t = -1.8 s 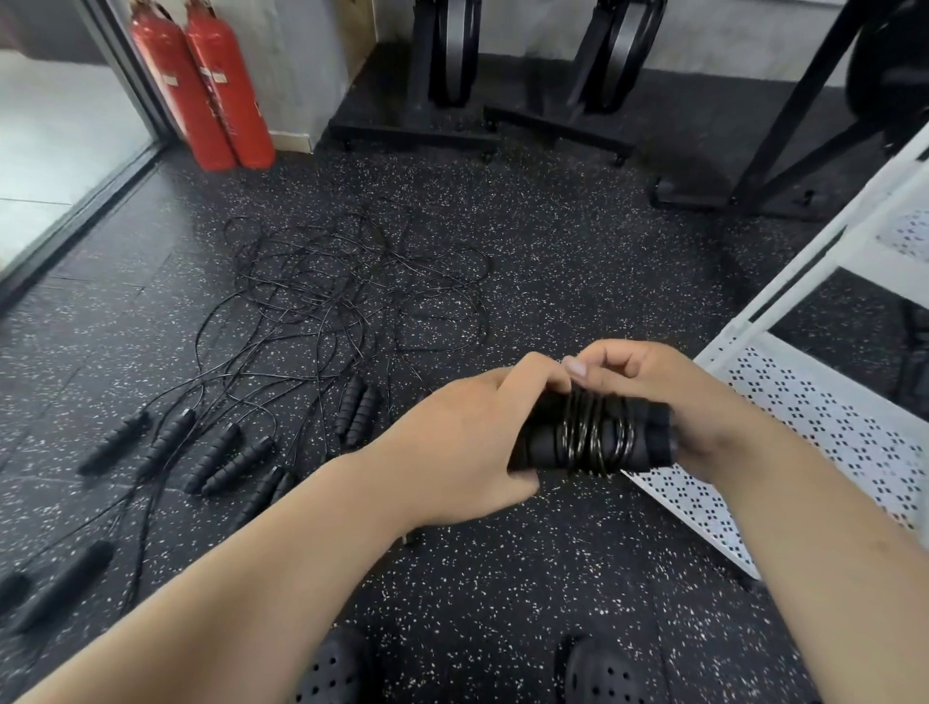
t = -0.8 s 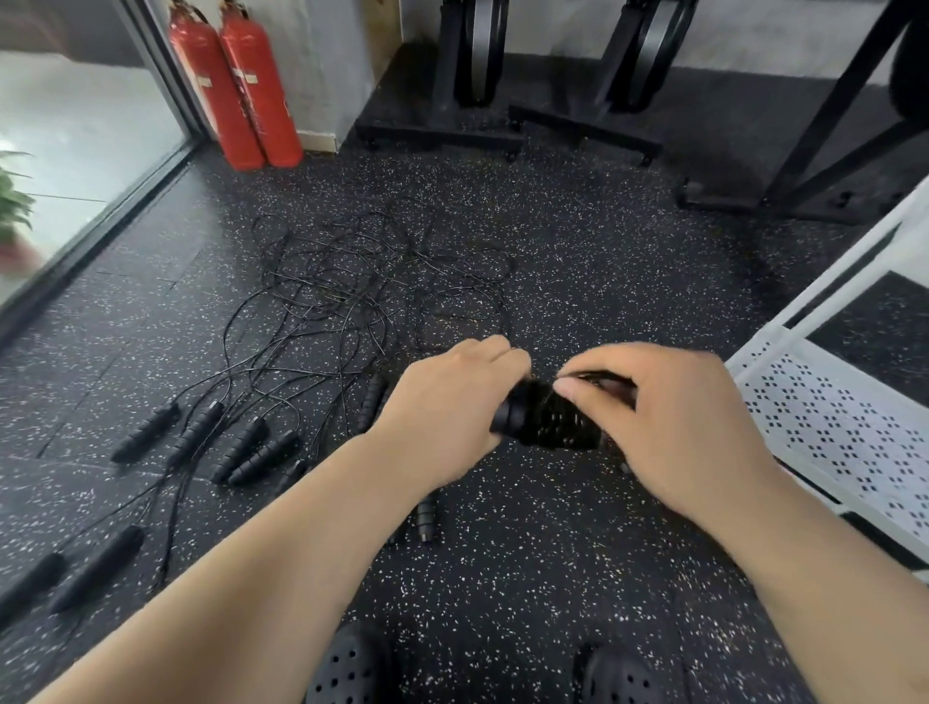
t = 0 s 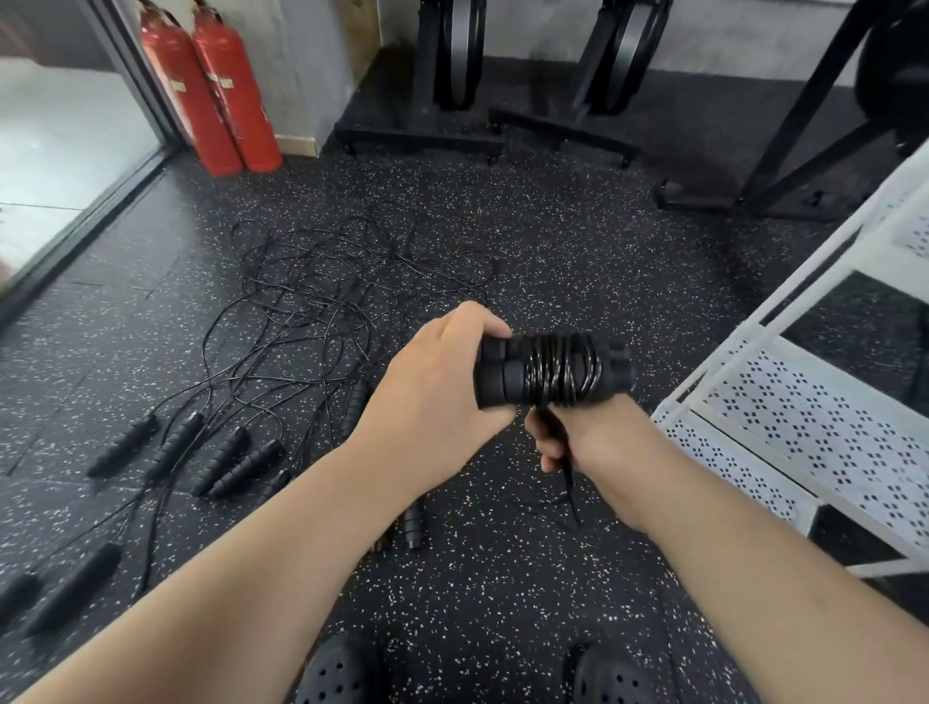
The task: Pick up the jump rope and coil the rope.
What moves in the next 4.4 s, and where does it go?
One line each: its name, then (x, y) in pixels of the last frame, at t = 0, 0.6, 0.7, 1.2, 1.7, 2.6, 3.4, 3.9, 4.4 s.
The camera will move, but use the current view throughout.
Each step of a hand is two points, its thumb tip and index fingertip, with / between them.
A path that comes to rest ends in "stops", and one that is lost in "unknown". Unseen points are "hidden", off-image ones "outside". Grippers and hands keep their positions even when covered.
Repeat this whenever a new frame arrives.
black jump rope with foam handles: (549, 370) (520, 422) (537, 442) (591, 433) (565, 370) (556, 469) (572, 440) (504, 403) (500, 389)
left hand: (505, 400)/(505, 338) (476, 438)/(490, 384) (491, 449)/(514, 396) (541, 450)/(558, 385) (518, 415)/(523, 342) (500, 463)/(528, 417) (510, 418)/(540, 346) (482, 324)/(510, 339) (499, 287)/(529, 353)
right hand: (546, 400)/(529, 423) (532, 414)/(516, 400) (543, 421)/(538, 402) (583, 387)/(572, 405) (584, 385)/(568, 402) (533, 443)/(550, 430) (560, 392)/(575, 389) (494, 375)/(532, 373) (547, 349)/(559, 352)

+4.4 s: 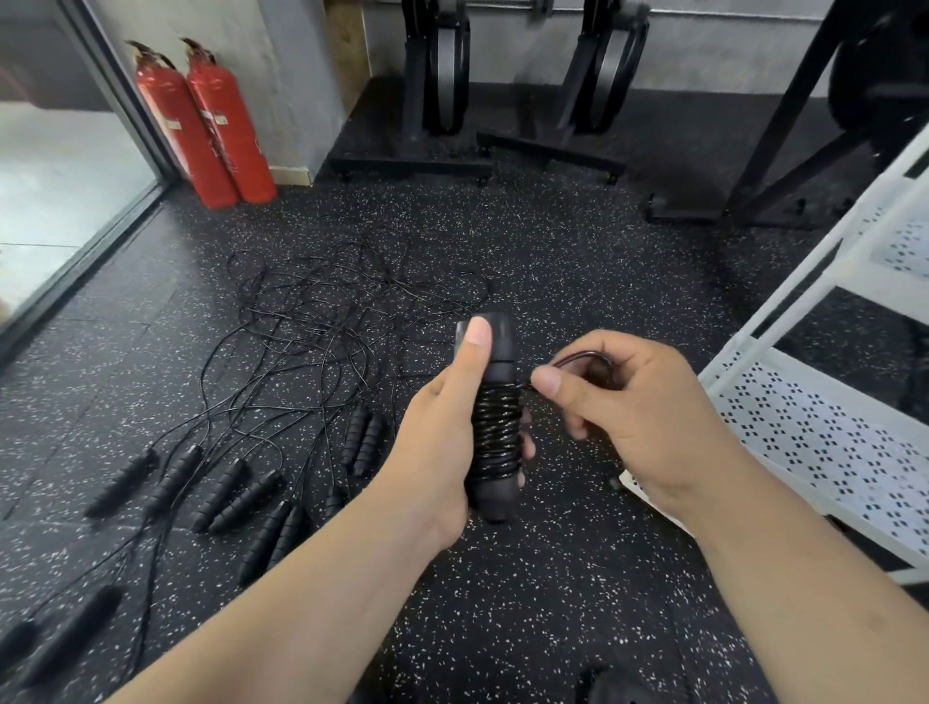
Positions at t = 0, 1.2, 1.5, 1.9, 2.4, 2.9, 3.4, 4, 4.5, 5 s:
black jump rope with foam handles: (495, 421) (518, 411) (522, 407) (506, 382) (504, 382) (512, 384) (527, 413) (529, 417) (536, 405) (530, 401)
left hand: (489, 322)/(523, 382) (510, 346)/(535, 352) (518, 359)/(543, 353) (519, 358)/(518, 348) (520, 371)/(519, 345) (523, 370)/(529, 360) (524, 365)/(550, 364) (523, 370)/(549, 360) (544, 379)/(553, 370) (540, 379)/(547, 377)
right hand: (538, 381)/(550, 382) (544, 347)/(556, 311) (559, 359)/(553, 316) (539, 369)/(532, 339) (533, 371)/(542, 360) (533, 377)/(548, 363) (537, 372)/(550, 362) (540, 378)/(543, 344) (561, 379)/(550, 363) (554, 371)/(551, 341)

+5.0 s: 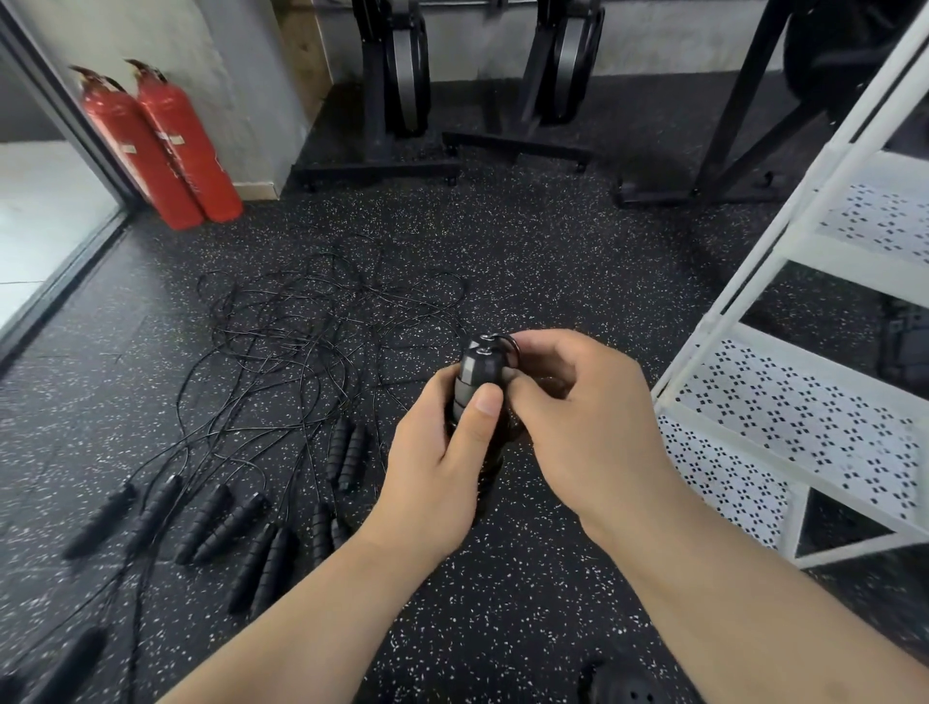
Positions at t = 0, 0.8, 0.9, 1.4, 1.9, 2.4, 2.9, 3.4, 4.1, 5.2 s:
black jump rope with foam handles: (483, 406) (466, 414) (471, 412) (473, 415) (475, 412) (531, 408) (619, 419) (832, 441) hidden outside
left hand: (489, 383)/(501, 379) (441, 337)/(499, 369) (437, 332)/(516, 364) (453, 336)/(493, 390) (447, 353)/(494, 367) (499, 367)/(515, 354) (602, 400)/(623, 384) (803, 416)/(849, 388) unknown
right hand: (506, 372)/(500, 342) (507, 366)/(520, 343) (509, 359)/(513, 337) (517, 371)/(516, 356) (531, 348)/(515, 336) (565, 341)/(520, 360) (665, 347)/(608, 359) outside/(820, 362) unknown

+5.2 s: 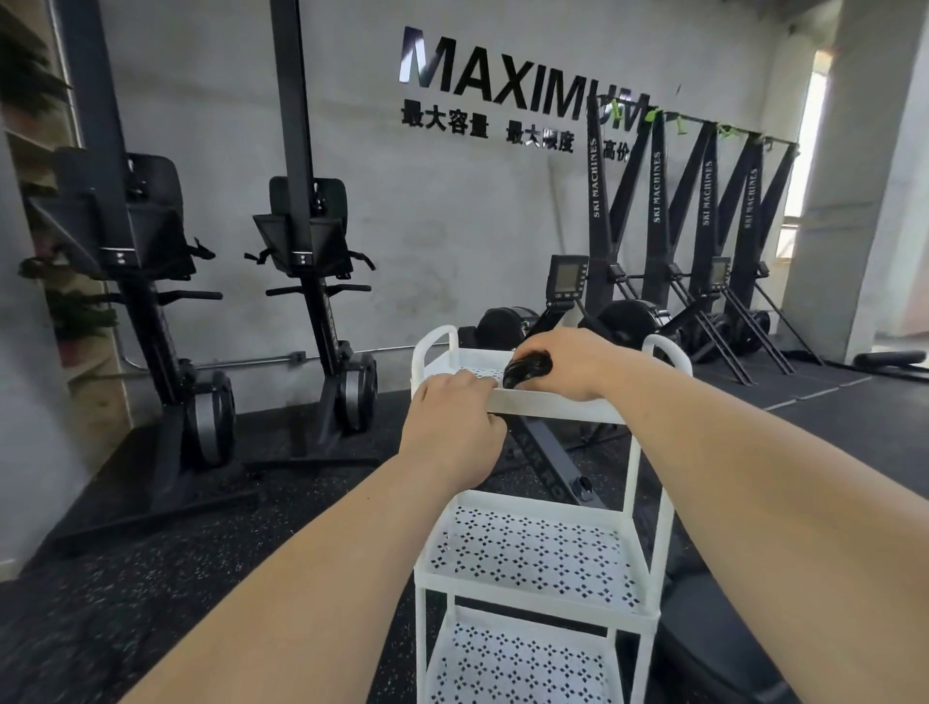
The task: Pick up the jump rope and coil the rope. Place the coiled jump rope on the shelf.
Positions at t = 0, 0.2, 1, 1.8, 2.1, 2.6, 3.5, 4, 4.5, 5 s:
left hand: (486, 409)/(493, 387) (492, 412)/(496, 384) (462, 446)/(449, 382) outside outside outside outside outside outside outside
right hand: (517, 386)/(515, 366) (520, 386)/(521, 360) (477, 371)/(483, 356) outside outside outside outside outside outside outside

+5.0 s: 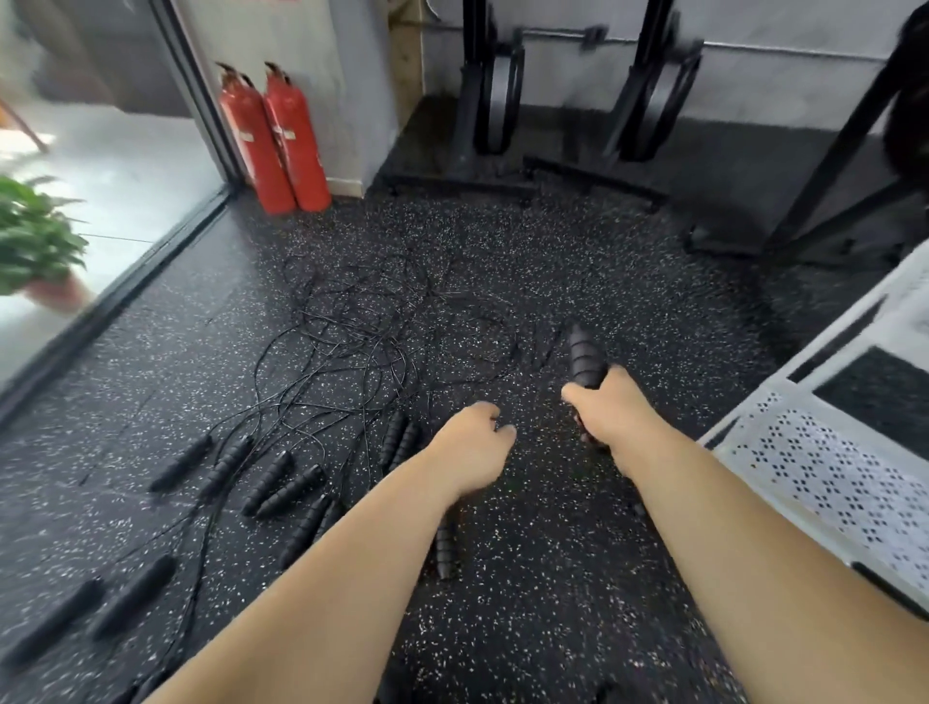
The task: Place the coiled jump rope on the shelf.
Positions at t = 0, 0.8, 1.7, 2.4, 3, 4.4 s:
black jump rope with foam handles: (588, 380) (537, 445) (508, 457) (486, 406) (522, 452) (529, 444)
left hand: (513, 423)/(497, 409) (534, 418)/(550, 418) (557, 408)/(520, 415) (517, 436)/(498, 400) (572, 438)/(577, 406) (580, 408)/(585, 381)
right hand: (565, 388)/(584, 381) (560, 433)/(544, 392) (537, 460)/(526, 423) (603, 411)/(604, 427) (558, 417)/(558, 450) (585, 404)/(586, 430)

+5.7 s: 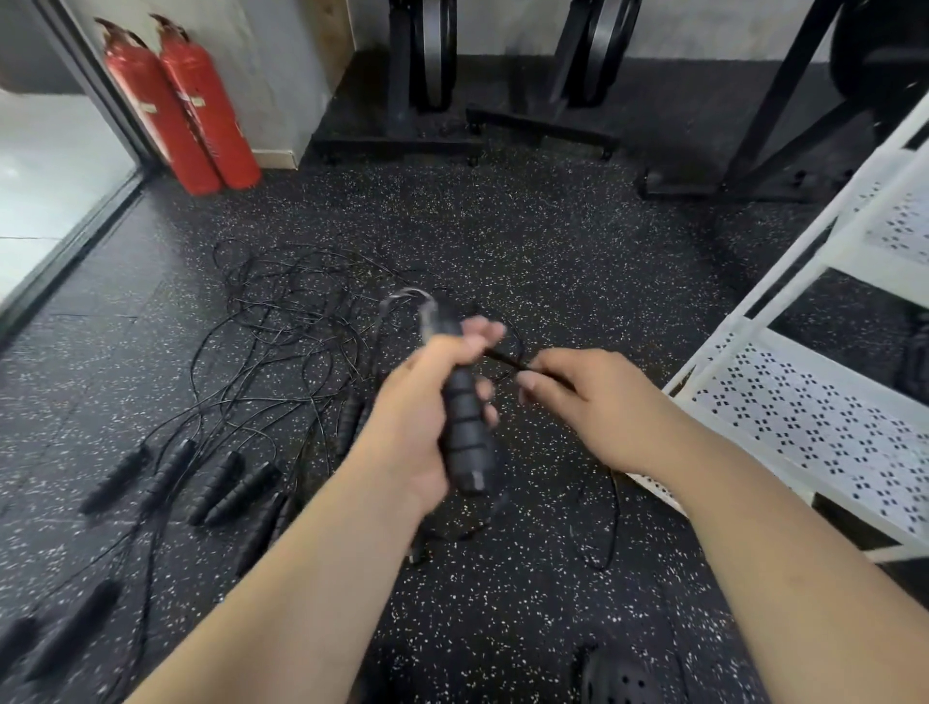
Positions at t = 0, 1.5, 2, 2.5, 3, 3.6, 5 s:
black jump rope with foam handles: (460, 406) (473, 460) (519, 435) (511, 414) (529, 440) (522, 426) (433, 390)
left hand: (495, 350)/(494, 331) (532, 429)/(490, 414) (567, 459)/(513, 412) (550, 435)/(503, 395) (547, 480)/(508, 408) (523, 454)/(483, 419) (473, 351)/(465, 370)
right hand: (523, 379)/(534, 404) (553, 439)/(545, 414) (544, 418)/(527, 404) (535, 397)/(515, 386) (528, 397)/(520, 403) (610, 342)/(584, 358) (510, 428)/(490, 395)

